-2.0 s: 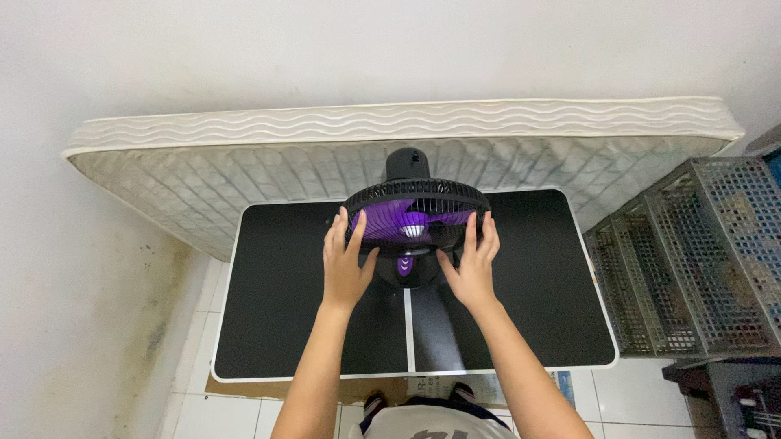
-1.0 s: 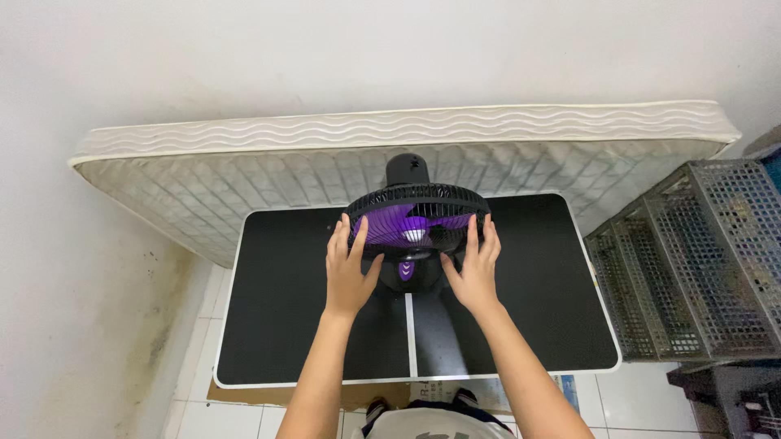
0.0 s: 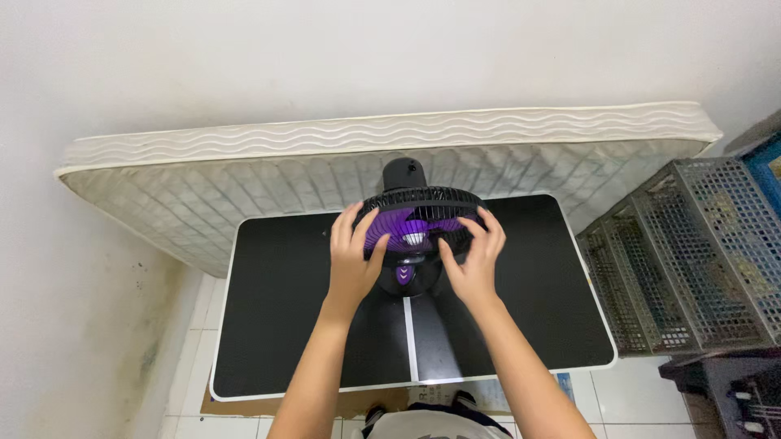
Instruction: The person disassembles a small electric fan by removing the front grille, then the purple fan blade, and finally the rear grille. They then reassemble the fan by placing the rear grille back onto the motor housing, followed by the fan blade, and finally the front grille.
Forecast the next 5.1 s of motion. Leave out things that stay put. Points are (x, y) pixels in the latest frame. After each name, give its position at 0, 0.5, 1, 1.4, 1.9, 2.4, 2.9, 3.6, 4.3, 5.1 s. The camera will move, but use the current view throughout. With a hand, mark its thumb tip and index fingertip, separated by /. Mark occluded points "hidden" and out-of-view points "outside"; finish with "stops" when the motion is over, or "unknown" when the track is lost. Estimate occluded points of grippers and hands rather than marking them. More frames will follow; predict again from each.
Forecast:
black front fan grille: (414, 240) (411, 232) (413, 233) (414, 233) (410, 232) (412, 233) (413, 233) (406, 245) (399, 257) (401, 266)
left hand: (385, 235)/(374, 211) (407, 202)/(405, 191) (409, 202)/(405, 194) (410, 203)/(401, 181) (418, 204)/(407, 186) (434, 202)/(423, 186) (436, 202)/(424, 184) (395, 270)/(358, 239) (398, 269)/(363, 249) (392, 281)/(367, 275)
right hand: (441, 243)/(463, 218) (427, 213)/(445, 202) (428, 220)/(446, 212) (430, 227)/(448, 220) (427, 227)/(447, 220) (431, 231)/(448, 223) (431, 234)/(447, 223) (431, 235)/(446, 223) (401, 234)/(411, 203) (370, 217)/(377, 199)

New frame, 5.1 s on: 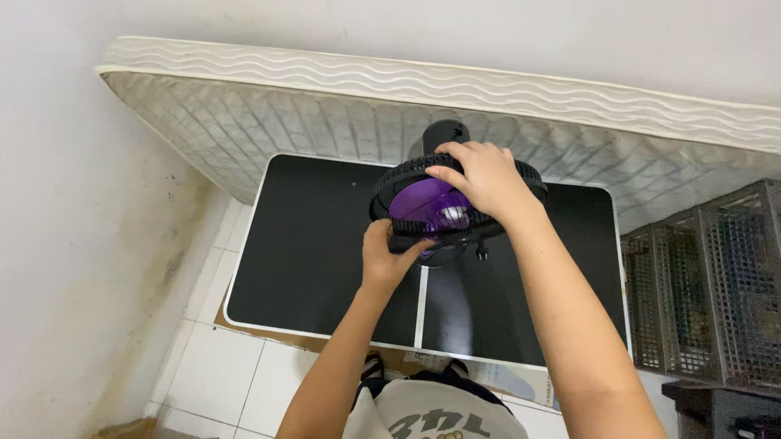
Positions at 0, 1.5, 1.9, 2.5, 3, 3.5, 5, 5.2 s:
black front fan grille: (444, 230) (481, 237) (490, 234) (531, 257) (508, 305) (411, 299) (315, 258) (315, 258)
left hand: (431, 244)/(407, 232) (563, 211)/(576, 182) (540, 197)/(537, 198) (553, 187)/(553, 171) (434, 234)/(424, 253) (361, 337)/(347, 325) (261, 272)/(258, 270) (288, 230)/(290, 228)
right hand: (431, 172)/(439, 155) (445, 219)/(459, 203) (448, 220)/(465, 209) (508, 251)/(535, 257) (530, 305)/(559, 323) (453, 314)/(460, 314) (392, 271)/(401, 260) (424, 268)/(429, 269)

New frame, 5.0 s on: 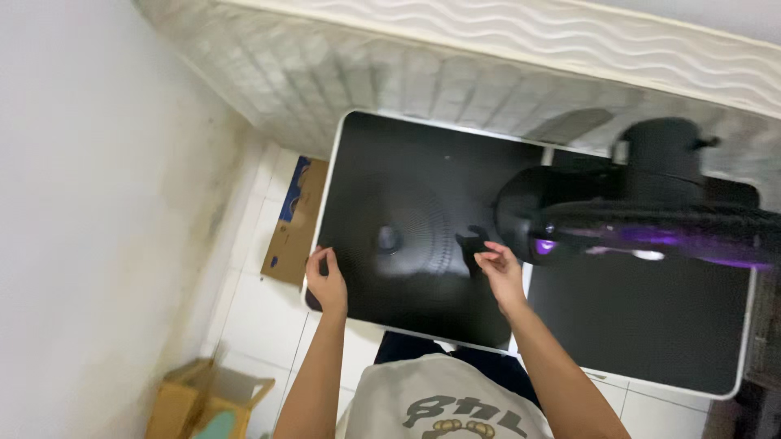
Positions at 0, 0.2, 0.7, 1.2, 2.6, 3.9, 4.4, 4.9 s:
white blade cap nut: (648, 255) (648, 255) (664, 250) (679, 253) (694, 255) (677, 241) (656, 237) (681, 246)
purple fan blade: (650, 239) (650, 239) (663, 236) (612, 218) (621, 218) (613, 204) stops
left hand: (333, 251)/(328, 248) (384, 219)/(385, 215) (666, 255)/(651, 258) (615, 249)/(600, 235) (622, 238)/(625, 228) (601, 216)/(596, 212) stops
right hand: (478, 258)/(485, 244) (524, 262)/(529, 263) (620, 247)/(599, 249) (635, 237)/(610, 247) (641, 235)/(620, 230) (647, 221)/(609, 240) (630, 233)/(587, 235) (644, 233)/(624, 237)

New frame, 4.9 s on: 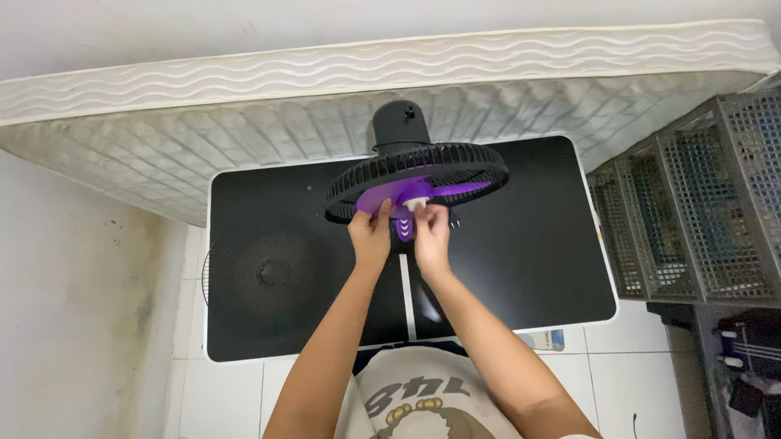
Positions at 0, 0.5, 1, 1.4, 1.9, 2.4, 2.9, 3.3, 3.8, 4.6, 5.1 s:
right hand: (424, 204)/(422, 211) (425, 204)/(416, 217) (428, 204)/(403, 219) (412, 206)/(416, 215) (429, 207)/(417, 223) (424, 206)/(411, 223) (424, 207)/(406, 218) (424, 209)/(414, 218) (431, 205)/(412, 230) (413, 211)/(409, 220) (436, 208)/(424, 215)

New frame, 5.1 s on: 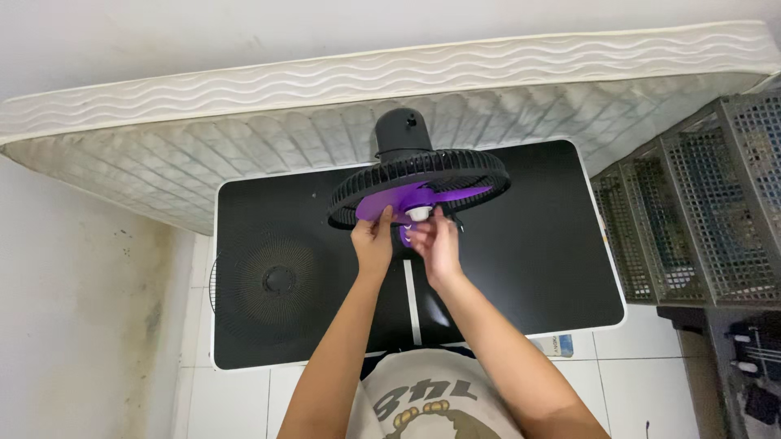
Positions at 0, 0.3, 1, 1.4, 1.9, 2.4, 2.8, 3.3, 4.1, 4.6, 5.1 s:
white blade cap nut: (419, 213) (419, 214) (420, 213) (422, 211) (420, 212) (419, 210) (419, 209) (422, 210) (416, 226) (420, 245) (330, 286)
left hand: (388, 210)/(389, 209) (387, 213)/(390, 212) (388, 211)/(390, 209) (392, 215)/(388, 210) (407, 216)/(397, 198) (404, 213)/(398, 195) (400, 214)/(398, 197) (398, 218)/(398, 205) (400, 209)/(396, 204) (394, 238)/(390, 228) (278, 325)/(260, 319)
right hand: (440, 213)/(429, 220) (412, 217)/(428, 214) (448, 216)/(413, 225) (416, 206)/(430, 206) (431, 205)/(429, 209) (427, 207)/(434, 204) (446, 209)/(436, 219) (426, 208)/(426, 210) (421, 225)/(415, 225) (425, 249)/(421, 240) (333, 293)/(338, 277)

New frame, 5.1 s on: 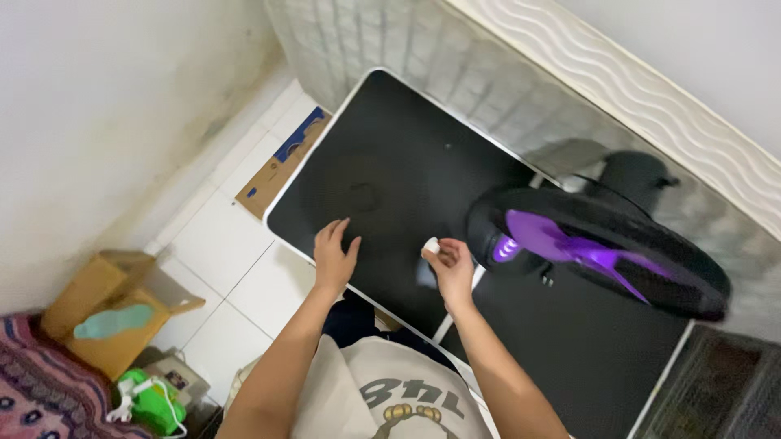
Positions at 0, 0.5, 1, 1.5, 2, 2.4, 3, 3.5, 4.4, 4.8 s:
white blade cap nut: (431, 246) (342, 223) stops
purple fan blade: (591, 254) (591, 254) (591, 254) (591, 254) (593, 260) (603, 265) (587, 262) (590, 268) (592, 271) (561, 304)
left hand: (359, 239)/(347, 221) (320, 255)/(300, 228) (321, 240)/(309, 219) (400, 182)/(403, 178) (554, 283)/(568, 264) (591, 294)/(632, 291) (627, 281)/(693, 272) (645, 290)/(702, 275) (745, 345)/outside (770, 342)/outside
right hand: (427, 253)/(440, 242) (343, 232)/(342, 217) (338, 225)/(343, 207) (499, 253)/(508, 257) (568, 274)/(639, 276) (565, 262)/(621, 267) (569, 268)/(621, 277) (580, 266)/(622, 270) (605, 272)/(630, 263) (546, 299)/(568, 302)

